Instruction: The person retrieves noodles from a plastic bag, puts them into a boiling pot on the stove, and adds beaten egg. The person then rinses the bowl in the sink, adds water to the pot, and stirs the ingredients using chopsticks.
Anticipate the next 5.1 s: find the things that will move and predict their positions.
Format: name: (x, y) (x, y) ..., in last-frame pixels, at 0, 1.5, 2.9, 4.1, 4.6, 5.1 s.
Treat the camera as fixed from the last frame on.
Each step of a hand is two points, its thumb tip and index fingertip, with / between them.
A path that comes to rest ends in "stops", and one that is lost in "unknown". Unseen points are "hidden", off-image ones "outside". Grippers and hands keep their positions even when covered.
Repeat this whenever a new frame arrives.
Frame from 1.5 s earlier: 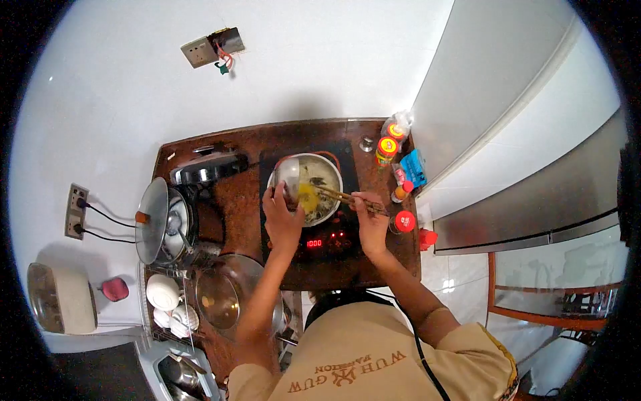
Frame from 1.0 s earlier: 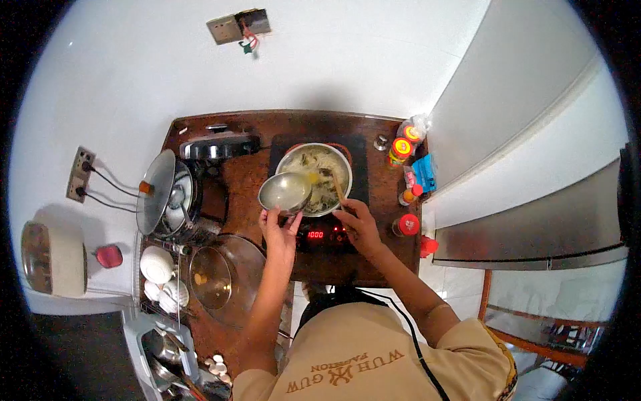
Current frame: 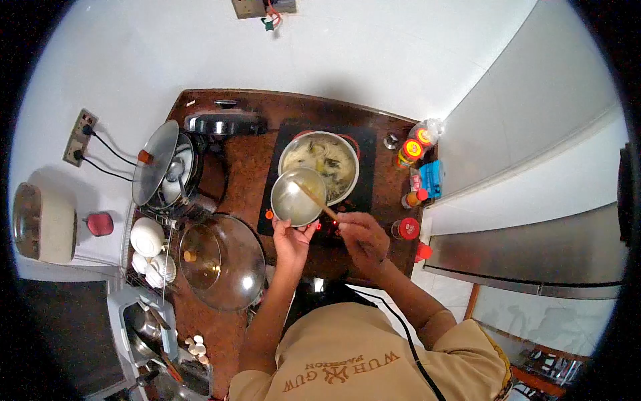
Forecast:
small stainless steel bowl: (298, 196) outside outside outside (177, 400) (183, 399)
pair of wooden chopsticks: (330, 212) outside outside outside outside outside
chrome faucet lever: hidden (147, 396) (149, 370) stops
left hand: (289, 218)/(286, 206) outside outside outside outside outside
right hand: (344, 231)/(343, 228) outside (161, 370)/(154, 363) (157, 370)/(156, 364) (155, 375)/(151, 373) outside

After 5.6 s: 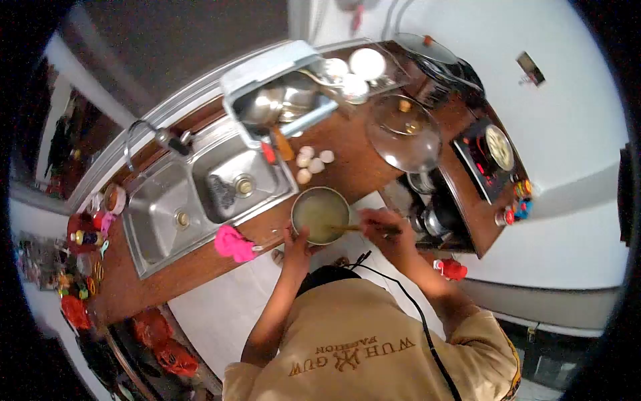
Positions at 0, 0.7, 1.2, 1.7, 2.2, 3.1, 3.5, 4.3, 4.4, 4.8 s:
small stainless steel bowl: (320, 216) (454, 215) (480, 187) (494, 176) (505, 165) (512, 145) (517, 143) (502, 131) (496, 131) (487, 138)
pair of wooden chopsticks: (363, 229) (494, 235) (505, 208) (527, 188) (529, 178) (536, 169) (537, 172) (529, 159) (524, 157) (521, 160)
left hand: (305, 227)/(297, 218) (447, 215)/(434, 203) (475, 183)/(466, 173) (491, 172)/(482, 163) (503, 160)/(494, 156) (511, 147)/(504, 133) (512, 146)/(516, 133) (502, 135)/(494, 120) (496, 134)/(486, 120) (486, 139)/(475, 130)
right hand: (363, 230)/(361, 215) (497, 234)/(499, 228) (510, 207)/(510, 206) (529, 189)/(529, 187) (533, 176)/(530, 174) (540, 173)/(539, 172) (541, 174)/(539, 173) (531, 160)/(531, 158) (527, 159)/(528, 158) (525, 159)/(523, 159)

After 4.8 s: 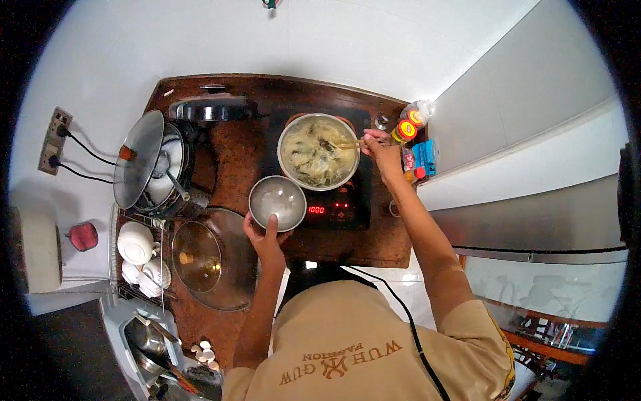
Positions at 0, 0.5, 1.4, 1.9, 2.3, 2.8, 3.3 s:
small stainless steel bowl: (277, 204) (276, 213) (269, 221) (271, 221) (271, 222) (272, 226) (276, 222)
pair of wooden chopsticks: (363, 143) (355, 158) (339, 125) (347, 143) (344, 140) (352, 133) (338, 150)
left hand: (273, 217)/(255, 211) (274, 226)/(254, 221) (267, 236)/(247, 230) (267, 237)/(250, 231) (267, 237)/(250, 230) (271, 241)/(250, 233) (272, 238)/(252, 229)
right hand: (368, 136)/(366, 133) (360, 148)/(357, 145) (338, 117)/(335, 115) (348, 134)/(347, 133) (350, 129)/(348, 126) (350, 130)/(348, 129) (340, 142)/(338, 141)

